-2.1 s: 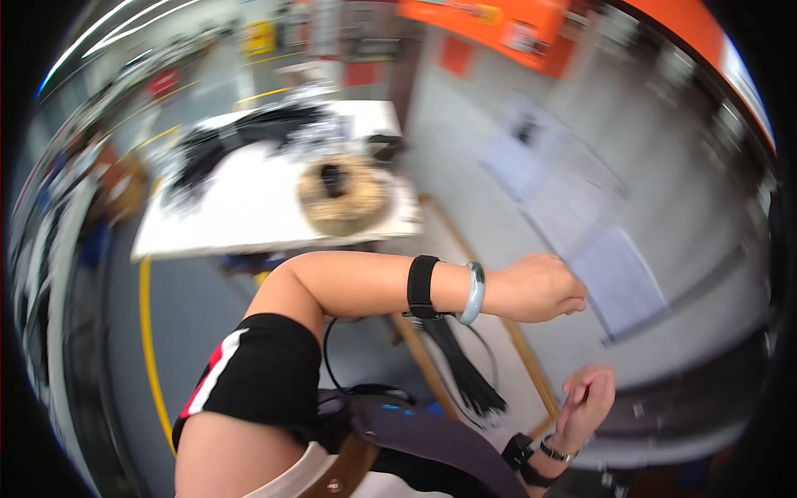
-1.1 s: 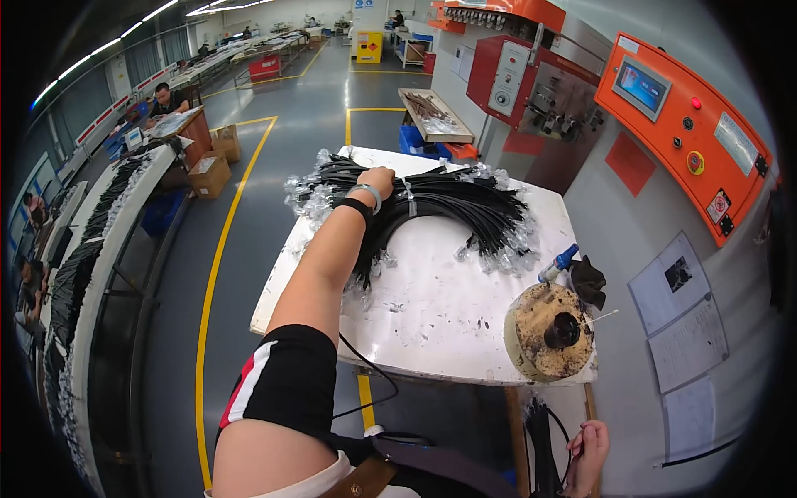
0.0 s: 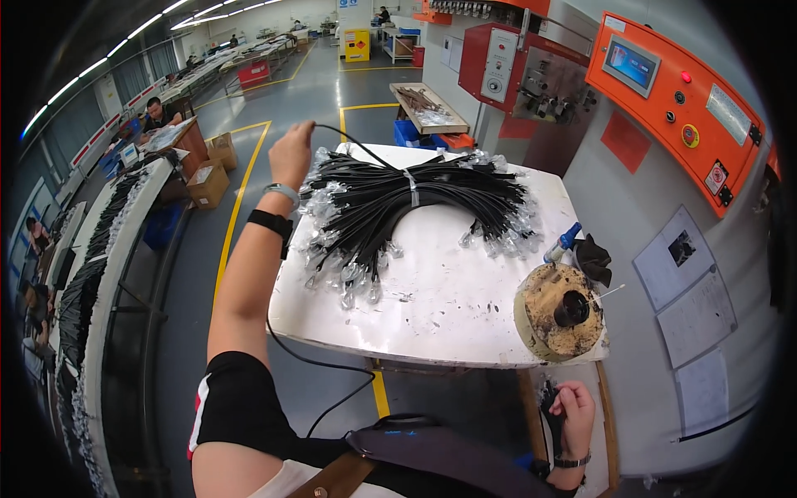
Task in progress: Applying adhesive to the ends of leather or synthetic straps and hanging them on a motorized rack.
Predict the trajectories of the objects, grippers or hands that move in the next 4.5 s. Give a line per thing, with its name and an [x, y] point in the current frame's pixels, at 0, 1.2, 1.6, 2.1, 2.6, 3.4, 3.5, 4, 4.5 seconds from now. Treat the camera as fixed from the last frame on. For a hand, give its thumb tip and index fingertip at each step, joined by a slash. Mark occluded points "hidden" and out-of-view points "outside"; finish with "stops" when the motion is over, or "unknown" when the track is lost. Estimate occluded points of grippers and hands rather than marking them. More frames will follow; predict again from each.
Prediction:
black strap with wrapped metal ends: [361, 146] [647, 363] [678, 358] [636, 367] [689, 326] [684, 322] [683, 324] [621, 385] [608, 390]
left hand: [307, 133]/[312, 128] [529, 361]/[540, 351] [555, 376]/[562, 360] [565, 338]/[566, 354] [566, 386]/[584, 359] [592, 415]/[584, 411] [591, 412]/[582, 407] [531, 408]/[526, 404] [522, 411]/[518, 406]
right hand: [566, 388]/[560, 388] [660, 382]/[651, 378] [687, 379]/[683, 365] [653, 376]/[645, 370] [694, 356]/[690, 341] [683, 343]/[683, 327] [684, 344]/[683, 329] [637, 346]/[634, 335] [624, 269]/[611, 278]

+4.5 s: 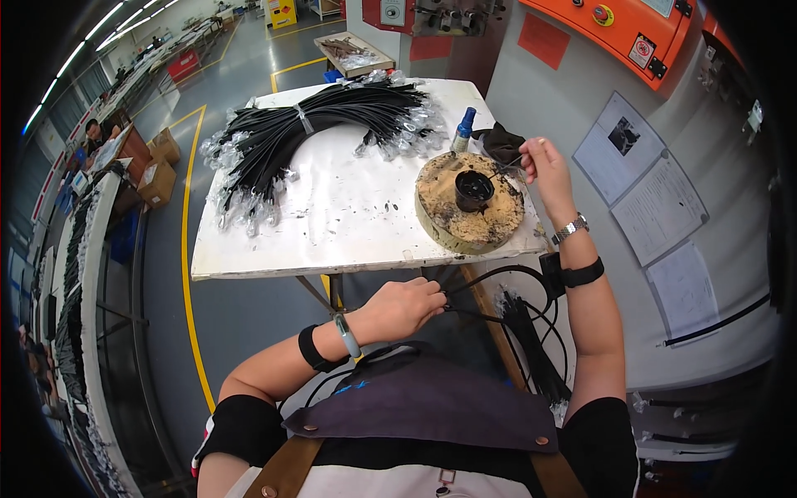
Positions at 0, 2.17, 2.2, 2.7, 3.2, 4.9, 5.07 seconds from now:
black strap with wrapped metal ends: [543, 279] [570, 253] [570, 253] [568, 254] [557, 271] hidden [594, 232]
thin white applicator stick: [508, 166] [550, 252] [550, 252] [549, 251] [519, 181] [559, 269] [563, 268]
left hand: [441, 312]/[435, 305] [476, 293]/[472, 287] [476, 293]/[471, 287] [474, 293]/[469, 287] [457, 298]/[451, 292] unknown
right hand: [530, 141]/[519, 154] [597, 224]/[582, 234] [598, 224]/[582, 234] [596, 225]/[581, 235] [565, 163]/[549, 170] [614, 258]/[596, 262] [617, 259]/[599, 263]

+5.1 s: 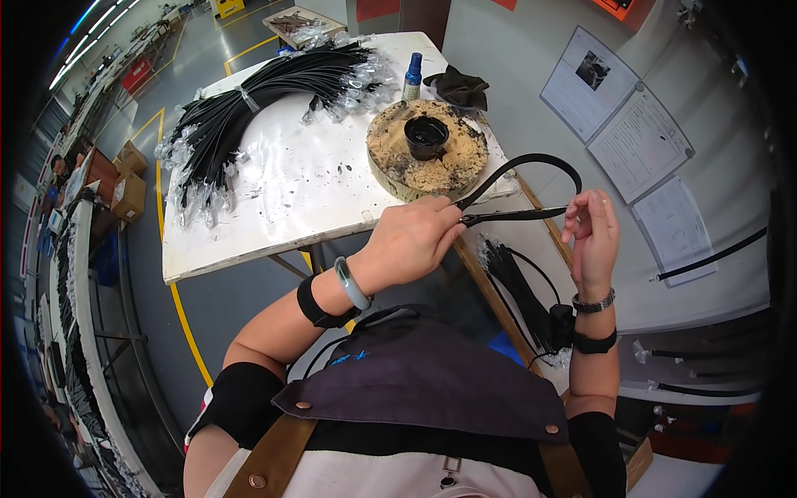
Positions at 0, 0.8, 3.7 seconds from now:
black strap with wrapped metal ends: [567, 166] [564, 166] [521, 169]
thin white applicator stick: [537, 209] [543, 209] [498, 189]
left hand: [459, 227]/[449, 226] [458, 226]/[449, 225] [429, 239]/[410, 259]
right hand: [597, 195]/[578, 201] [600, 195]/[579, 200] [543, 138]/[528, 157]

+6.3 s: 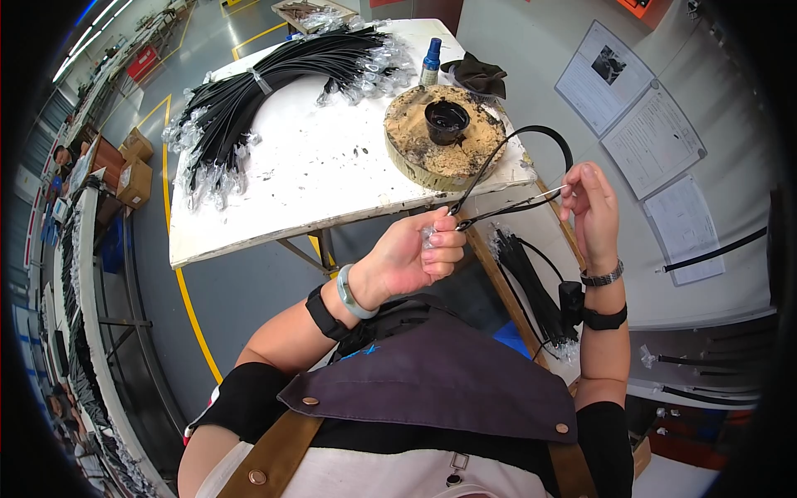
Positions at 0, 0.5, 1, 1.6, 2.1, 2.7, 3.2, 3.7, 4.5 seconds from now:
black strap with wrapped metal ends: [554, 134] [552, 132] [546, 144] [539, 158] [526, 159] [608, 214] [641, 327] [705, 350] [734, 339]
thin white applicator stick: hidden [540, 195] [540, 194] [514, 119] [500, 100] [500, 100] [500, 100] hidden hidden

